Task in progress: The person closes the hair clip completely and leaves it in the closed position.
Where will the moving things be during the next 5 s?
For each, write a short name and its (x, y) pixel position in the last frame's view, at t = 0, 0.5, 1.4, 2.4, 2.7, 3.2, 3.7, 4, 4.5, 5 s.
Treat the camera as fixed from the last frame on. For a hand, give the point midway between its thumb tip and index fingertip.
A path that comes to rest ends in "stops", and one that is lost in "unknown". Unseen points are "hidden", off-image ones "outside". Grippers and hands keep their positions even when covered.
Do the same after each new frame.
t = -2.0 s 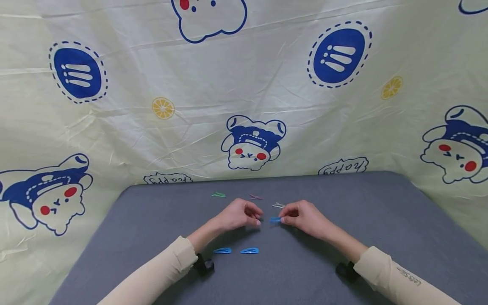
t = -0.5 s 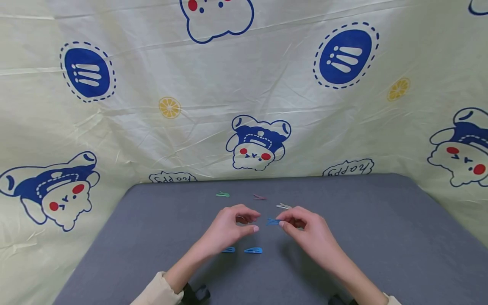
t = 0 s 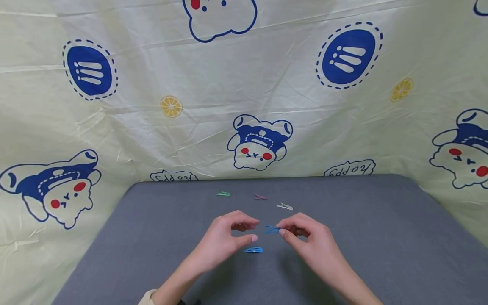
blue snap hair clip: (272, 230) (270, 232) (266, 234) (266, 236) (267, 235) (267, 236) (268, 239) (270, 240) (276, 237) (280, 241)
left hand: (268, 229) (270, 233) (271, 236) (272, 235) (272, 235) (270, 235) (271, 238) (272, 240) (277, 238) (281, 243)
right hand: (286, 228) (284, 231) (279, 233) (281, 231) (280, 228) (277, 235) (279, 239) (281, 240) (288, 239) (292, 241)

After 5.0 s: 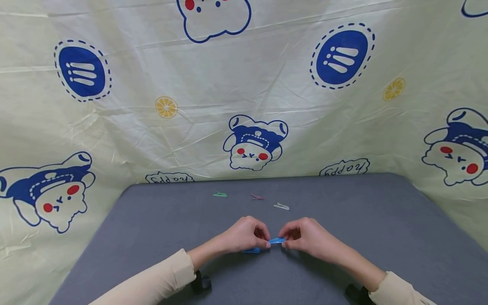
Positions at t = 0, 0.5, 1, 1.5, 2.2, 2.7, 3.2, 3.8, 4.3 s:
left hand: (277, 243) (278, 246) (279, 248) (278, 247) (274, 221) (275, 210) (274, 206) stops
right hand: (289, 240) (288, 243) (290, 247) (290, 247) (292, 228) (295, 211) (295, 204) (292, 205) (292, 206)

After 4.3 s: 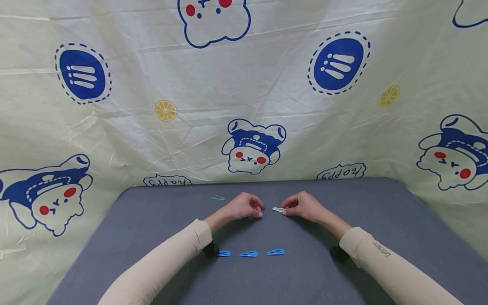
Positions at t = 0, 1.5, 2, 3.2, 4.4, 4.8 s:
white snap hair clip: (279, 210) (279, 207) (276, 208) (267, 216) (262, 235) (260, 239)
left hand: (272, 210) (268, 210) (264, 208) (258, 216) (263, 237) (265, 239)
right hand: (290, 209) (289, 207) (286, 208) (279, 216) (275, 234) (272, 237)

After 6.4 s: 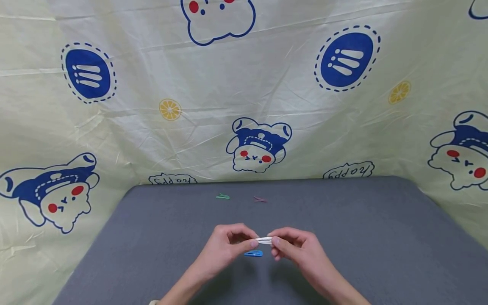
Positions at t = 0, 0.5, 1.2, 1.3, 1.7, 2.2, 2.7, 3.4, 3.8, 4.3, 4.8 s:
white snap hair clip: (265, 241) (264, 239) (262, 242) (262, 242) (255, 242) (245, 249) (233, 260) (225, 266) (226, 270) stops
left hand: (269, 240) (268, 238) (265, 241) (264, 241) (257, 242) (245, 248) (233, 261) (227, 267) stops
right hand: (278, 236) (277, 236) (274, 241) (273, 241) (267, 242) (257, 251) (245, 262) (239, 268) stops

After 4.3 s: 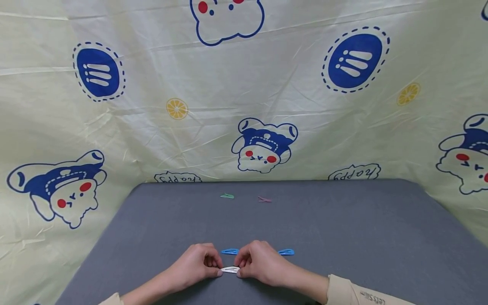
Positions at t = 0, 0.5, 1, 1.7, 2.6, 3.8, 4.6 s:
left hand: (232, 269) (232, 269) (232, 270) (232, 264) (222, 211) (226, 195) (225, 194)
right hand: (245, 269) (246, 270) (246, 270) (246, 266) (249, 215) (241, 194) (240, 196)

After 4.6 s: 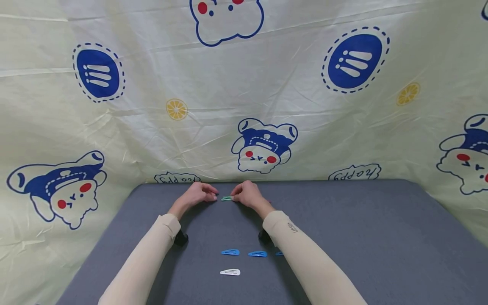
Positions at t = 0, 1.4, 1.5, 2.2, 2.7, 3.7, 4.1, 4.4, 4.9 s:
green snap hair clip: (227, 198) (231, 197) (231, 197) (241, 200) (251, 205) (266, 226) (266, 235) (263, 238) (261, 240)
left hand: (225, 195) (228, 197) (229, 197) (237, 199) (245, 205) (257, 229) (262, 236) (266, 239) (268, 241)
right hand: (240, 196) (243, 195) (244, 195) (254, 199) (264, 205) (280, 225) (280, 234) (278, 237) (275, 241)

